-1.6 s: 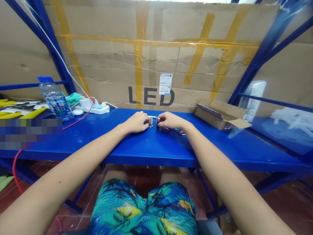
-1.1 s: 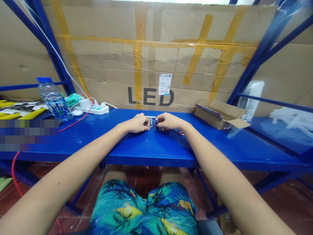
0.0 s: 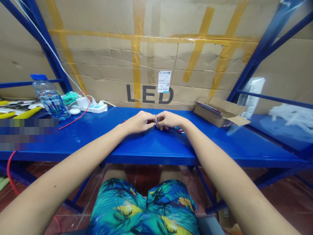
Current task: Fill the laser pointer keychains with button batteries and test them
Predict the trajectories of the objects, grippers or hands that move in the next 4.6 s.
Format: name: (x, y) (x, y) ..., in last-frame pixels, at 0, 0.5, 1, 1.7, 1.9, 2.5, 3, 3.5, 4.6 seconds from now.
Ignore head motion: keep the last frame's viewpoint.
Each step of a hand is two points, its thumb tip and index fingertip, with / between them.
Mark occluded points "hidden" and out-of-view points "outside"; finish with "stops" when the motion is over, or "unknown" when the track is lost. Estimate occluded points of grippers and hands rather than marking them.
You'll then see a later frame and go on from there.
purple laser pointer body: (156, 123) (156, 124) (156, 124) (156, 123) (156, 123) (156, 124) (156, 122) (155, 124) (142, 110)
left hand: (155, 123)/(157, 126) (149, 123)/(148, 126) (149, 124)/(150, 124) (155, 120)/(155, 122) (151, 119)/(153, 121) (152, 125)/(152, 127) (153, 121)/(152, 122) (155, 121)/(156, 122) (143, 105)/(142, 105)
right hand: (160, 126)/(156, 126) (160, 127)/(154, 126) (159, 127)/(155, 126) (157, 127)/(154, 125) (157, 127)/(154, 125) (156, 128)/(156, 125) (157, 127)/(156, 125) (156, 127)/(154, 124) (143, 123)/(141, 122)

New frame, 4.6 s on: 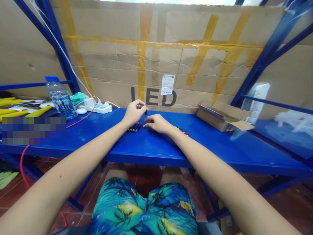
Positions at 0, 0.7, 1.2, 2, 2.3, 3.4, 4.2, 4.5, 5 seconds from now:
purple laser pointer body: (146, 112) (154, 114) (155, 116) (156, 118) (157, 118) (156, 118) (149, 114) (149, 114) (153, 116)
end cap with purple keychain clip: hidden (168, 130) (168, 130) (168, 130) (168, 130) (168, 130) (164, 123) (163, 121) (158, 119)
left hand: (146, 107)/(146, 107) (154, 115)/(154, 115) (153, 114)/(151, 121) (155, 116)/(155, 119) (156, 119)/(155, 122) (157, 119)/(156, 122) (150, 116)/(152, 115) (152, 117)/(154, 115) (154, 118)/(157, 117)
right hand: (146, 124)/(144, 124) (156, 111)/(158, 111) (157, 115)/(157, 117) (158, 118)/(159, 122) (158, 119)/(160, 123) (159, 120)/(162, 122) (163, 133)/(163, 133) (160, 116)/(162, 119) (155, 117)/(158, 119)

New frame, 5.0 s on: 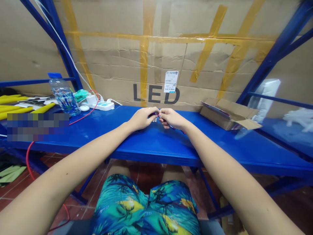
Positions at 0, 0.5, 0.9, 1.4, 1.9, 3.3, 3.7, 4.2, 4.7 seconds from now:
left hand: (156, 116)/(159, 115) (155, 116)/(153, 118) (154, 117)/(154, 118) (156, 115)/(156, 115) (155, 114)/(154, 113) (140, 92)/(152, 105) (136, 90)/(150, 104) stops

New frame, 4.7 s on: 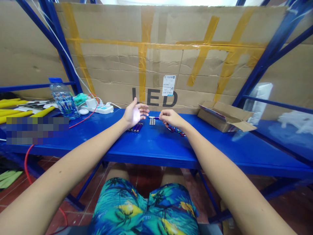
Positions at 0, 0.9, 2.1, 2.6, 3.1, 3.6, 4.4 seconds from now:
left hand: (135, 95)/(147, 107) (135, 94)/(147, 107) (134, 94)/(147, 107) (131, 94)/(138, 105) (132, 95)/(137, 105) (135, 99)/(138, 108) (137, 102)/(139, 110)
right hand: (160, 118)/(161, 119) (160, 117)/(161, 119) (160, 116)/(162, 118) (159, 114)/(160, 115) (158, 115)/(156, 115) (157, 116)/(154, 116) (154, 113)/(156, 118)

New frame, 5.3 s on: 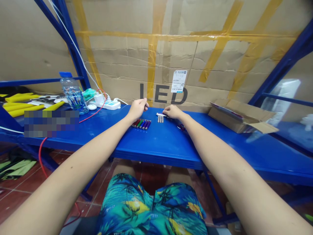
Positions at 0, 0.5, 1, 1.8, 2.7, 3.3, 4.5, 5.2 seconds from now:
purple laser pointer body: (148, 125) (148, 125) (156, 127) (169, 132) (169, 132) (172, 128) (172, 125) (172, 127)
left hand: (146, 98)/(148, 107) (150, 117)/(152, 116) (151, 120)/(153, 120) (160, 120)/(162, 122) (163, 125)/(165, 128) (160, 123)/(159, 125) (172, 122)/(172, 124) (165, 125)/(166, 126)
right hand: (163, 112)/(163, 115) (159, 113)/(160, 116) (153, 128)/(154, 129) (176, 135)/(173, 133) (174, 137)/(174, 134) (176, 130)/(176, 128) (176, 128)/(169, 126) (176, 131)/(171, 128)

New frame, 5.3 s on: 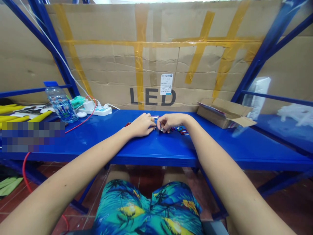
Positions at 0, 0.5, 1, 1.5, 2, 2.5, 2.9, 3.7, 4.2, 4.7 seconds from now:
silver button battery: hidden hidden hidden (153, 129) (157, 118) (159, 122) hidden hidden hidden hidden
left hand: (155, 128)/(156, 129) (155, 128)/(157, 131) (154, 129)/(154, 131) (152, 131)/(154, 131) (156, 119)/(157, 120) (158, 122)/(162, 123) (158, 122)/(161, 123) (156, 128)/(157, 131) (152, 128)/(152, 130) (159, 124)/(161, 124)

